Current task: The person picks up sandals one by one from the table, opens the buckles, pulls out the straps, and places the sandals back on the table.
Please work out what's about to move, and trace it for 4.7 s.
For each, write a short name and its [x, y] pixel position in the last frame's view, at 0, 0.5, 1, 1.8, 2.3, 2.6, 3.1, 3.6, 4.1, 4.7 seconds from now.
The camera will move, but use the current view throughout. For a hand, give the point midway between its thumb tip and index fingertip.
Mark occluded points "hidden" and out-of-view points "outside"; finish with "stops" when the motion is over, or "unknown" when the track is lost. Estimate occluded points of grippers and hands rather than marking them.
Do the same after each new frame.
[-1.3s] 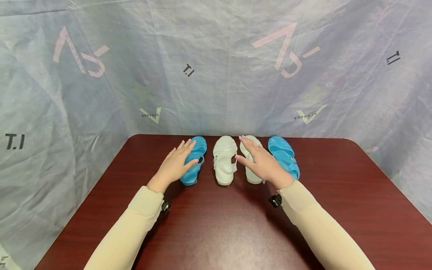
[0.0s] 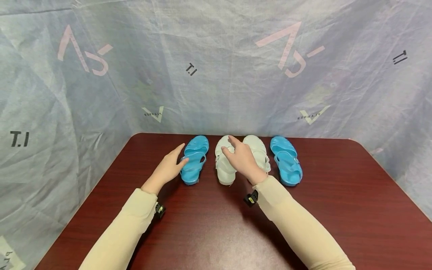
left hand: [186, 152] [183, 154] [182, 158] [183, 162] [185, 160] [184, 161] [184, 162] [184, 164] [184, 166] [184, 168]
right hand: [226, 141] [220, 143] [215, 145] [205, 157] [202, 159] [200, 160] [198, 162] [199, 163] [199, 165] [199, 167]

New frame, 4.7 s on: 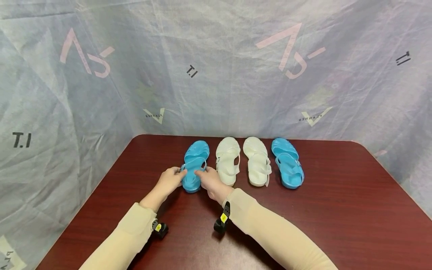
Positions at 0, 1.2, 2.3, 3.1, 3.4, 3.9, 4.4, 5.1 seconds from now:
blue sandal: [195, 167] [194, 172] [192, 175] stops
left hand: [184, 170] [183, 177] [182, 181] [181, 184] [180, 184] [179, 183] [175, 187] [175, 187]
right hand: [199, 169] [197, 174] [196, 179] [197, 181] [197, 180] [197, 173] [190, 160] [179, 175]

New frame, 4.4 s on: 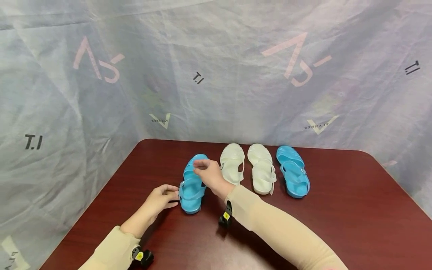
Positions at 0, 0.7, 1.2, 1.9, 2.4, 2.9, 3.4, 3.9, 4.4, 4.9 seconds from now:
right hand: [194, 166] [182, 181] [183, 185] stops

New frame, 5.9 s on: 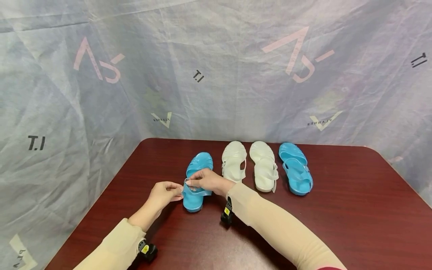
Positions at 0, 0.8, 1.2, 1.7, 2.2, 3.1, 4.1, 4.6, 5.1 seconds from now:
left hand: [182, 189] [183, 183] [184, 183] [183, 180] [186, 179] [188, 176] [185, 169] [181, 174] [187, 180]
right hand: [187, 185] [187, 184] [187, 184] [186, 184] [186, 185] [187, 185] [186, 184] [189, 180] [190, 175]

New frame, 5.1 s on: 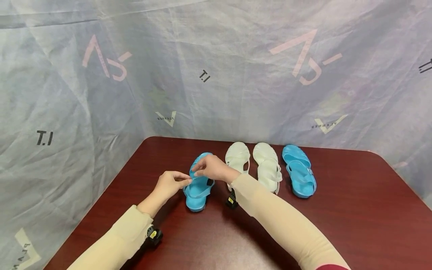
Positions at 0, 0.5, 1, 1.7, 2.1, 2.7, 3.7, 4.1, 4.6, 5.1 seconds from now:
right hand: [194, 174] [195, 180] [193, 181] [195, 184] [195, 184] [199, 183] [192, 181] stops

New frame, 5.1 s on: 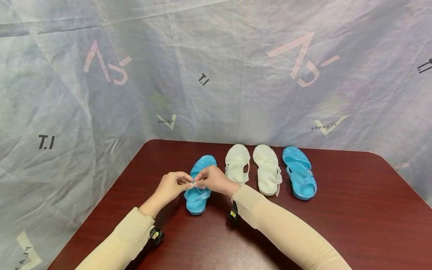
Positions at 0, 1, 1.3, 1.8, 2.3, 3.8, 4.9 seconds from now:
right hand: [194, 184] [192, 185] [193, 185] [196, 186] [199, 185] [203, 186] [191, 178]

